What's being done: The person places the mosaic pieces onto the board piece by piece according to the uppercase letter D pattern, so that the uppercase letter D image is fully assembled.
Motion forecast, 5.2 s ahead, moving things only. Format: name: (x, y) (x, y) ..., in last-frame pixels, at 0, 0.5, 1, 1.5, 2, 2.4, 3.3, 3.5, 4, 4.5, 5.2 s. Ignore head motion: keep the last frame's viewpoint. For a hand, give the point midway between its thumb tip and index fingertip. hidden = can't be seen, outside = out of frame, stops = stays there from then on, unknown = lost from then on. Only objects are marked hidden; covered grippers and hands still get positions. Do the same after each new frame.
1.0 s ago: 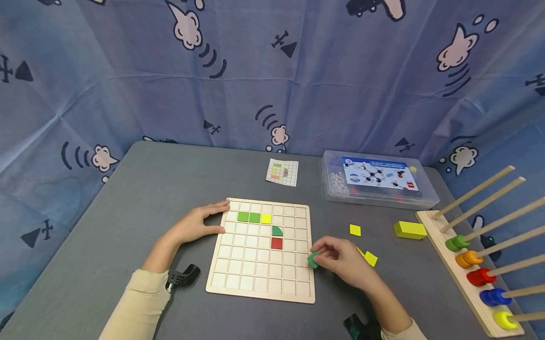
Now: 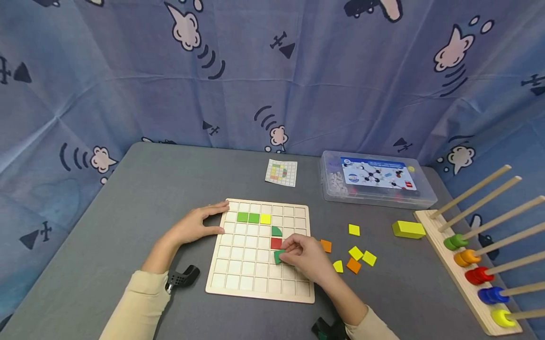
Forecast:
yellow quarter-circle tile: (338, 266) (338, 266) (338, 266) (338, 266) (338, 266) (338, 266) (338, 266) (337, 266) (338, 269) (335, 269) (313, 262)
right hand: (289, 253) (287, 252) (287, 254) (288, 256) (288, 256) (289, 256) (338, 258) (341, 262) (340, 270) (341, 265) (323, 260)

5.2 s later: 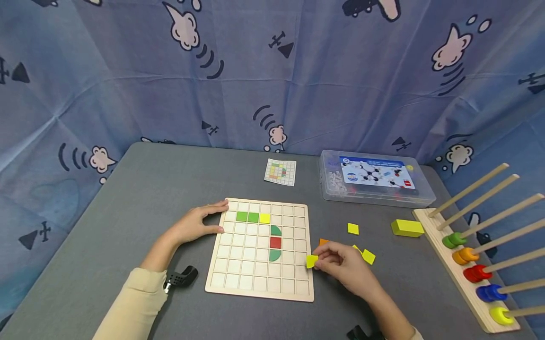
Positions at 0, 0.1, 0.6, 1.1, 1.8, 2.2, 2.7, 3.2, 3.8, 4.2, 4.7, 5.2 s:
yellow quarter-circle tile: (312, 261) (306, 262) (282, 265) (264, 266) stops
right hand: (322, 259) (318, 260) (293, 264) (276, 265) (272, 266) (272, 266) (273, 267) (286, 261) (322, 245) (333, 242) (334, 244) (325, 246)

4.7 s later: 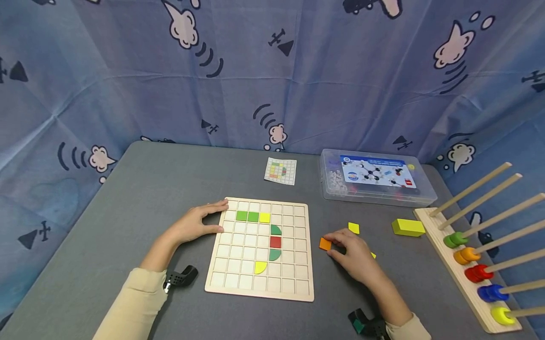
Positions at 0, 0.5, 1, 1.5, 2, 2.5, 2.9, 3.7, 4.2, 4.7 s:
orange square tile: (325, 244) (318, 244) (291, 258) (265, 264) (251, 264) (247, 266) stops
right hand: (334, 244) (326, 245) (299, 259) (274, 263) (261, 265) (257, 265) (257, 266) (264, 266) (300, 263) (341, 262)

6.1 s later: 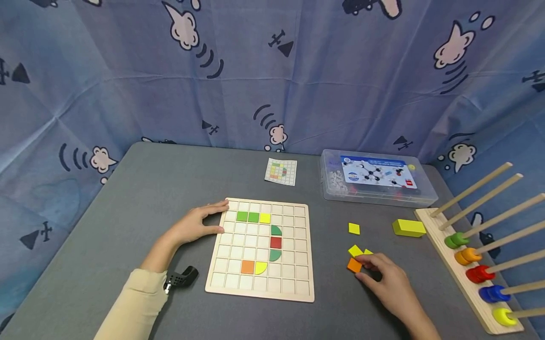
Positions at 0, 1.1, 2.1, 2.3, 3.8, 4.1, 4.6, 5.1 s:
orange square tile: (354, 265) (295, 268) (242, 262) (236, 263) stops
right hand: (362, 266) (302, 269) (251, 263) (246, 263) (258, 251) (279, 240) (322, 222) (356, 218)

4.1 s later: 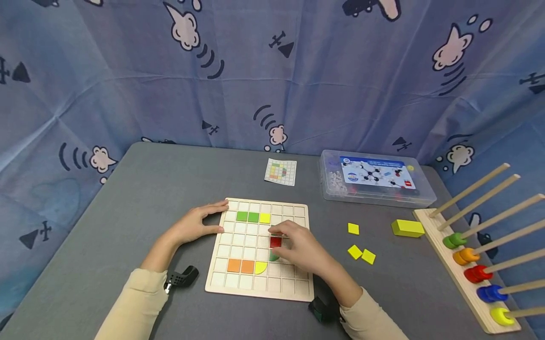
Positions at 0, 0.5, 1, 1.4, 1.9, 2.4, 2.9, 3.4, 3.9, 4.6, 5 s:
yellow square tile: (353, 229) (353, 229) (353, 229) (353, 228) (353, 229) (349, 223) (330, 221) (292, 227) (259, 226) (238, 239) (236, 249)
right hand: (279, 240) (322, 222) (355, 218) (362, 225) (363, 227) (360, 223) (340, 222) (301, 227) (269, 227) (248, 239) (247, 250)

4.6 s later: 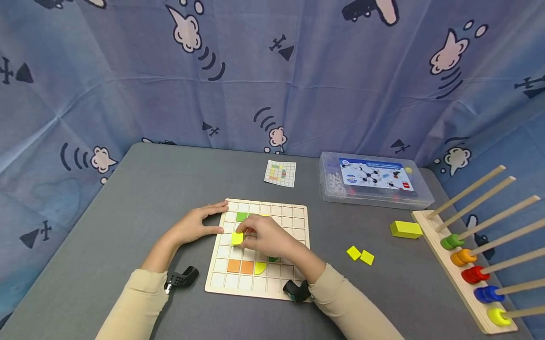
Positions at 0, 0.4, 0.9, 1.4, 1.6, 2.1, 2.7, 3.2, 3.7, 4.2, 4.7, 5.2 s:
yellow square tile: (238, 239) (236, 250) stops
yellow square tile: (353, 253) (353, 253) (353, 253) (353, 253) (353, 253) (353, 253) (353, 253) (353, 253) (354, 251) (352, 246) (350, 239) (329, 239)
right hand: (248, 239) (246, 250) (247, 252) (249, 251) (255, 246) (297, 236) (348, 240) (359, 246) (359, 251) (359, 246) (357, 240) (336, 240)

